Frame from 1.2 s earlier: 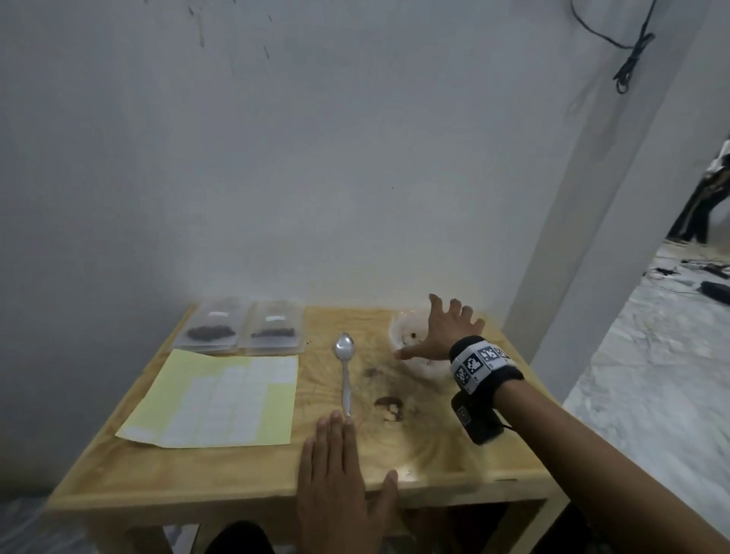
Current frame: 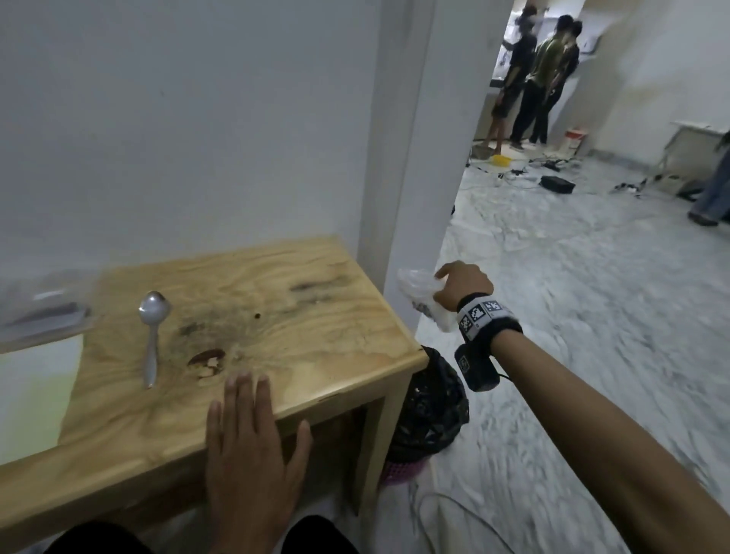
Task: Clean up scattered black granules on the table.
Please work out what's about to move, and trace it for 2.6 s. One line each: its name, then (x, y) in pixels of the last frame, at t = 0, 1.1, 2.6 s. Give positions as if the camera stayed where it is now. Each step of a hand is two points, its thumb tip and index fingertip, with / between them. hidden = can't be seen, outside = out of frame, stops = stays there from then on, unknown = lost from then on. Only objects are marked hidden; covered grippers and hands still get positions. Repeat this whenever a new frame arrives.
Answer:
clear plastic container: (425, 297) (418, 405) (418, 405)
left hand: (305, 428)/(265, 394) (300, 449)/(265, 389) (297, 426)/(268, 385)
right hand: (442, 294)/(436, 278) (420, 326)/(427, 310) (386, 271)/(389, 269)

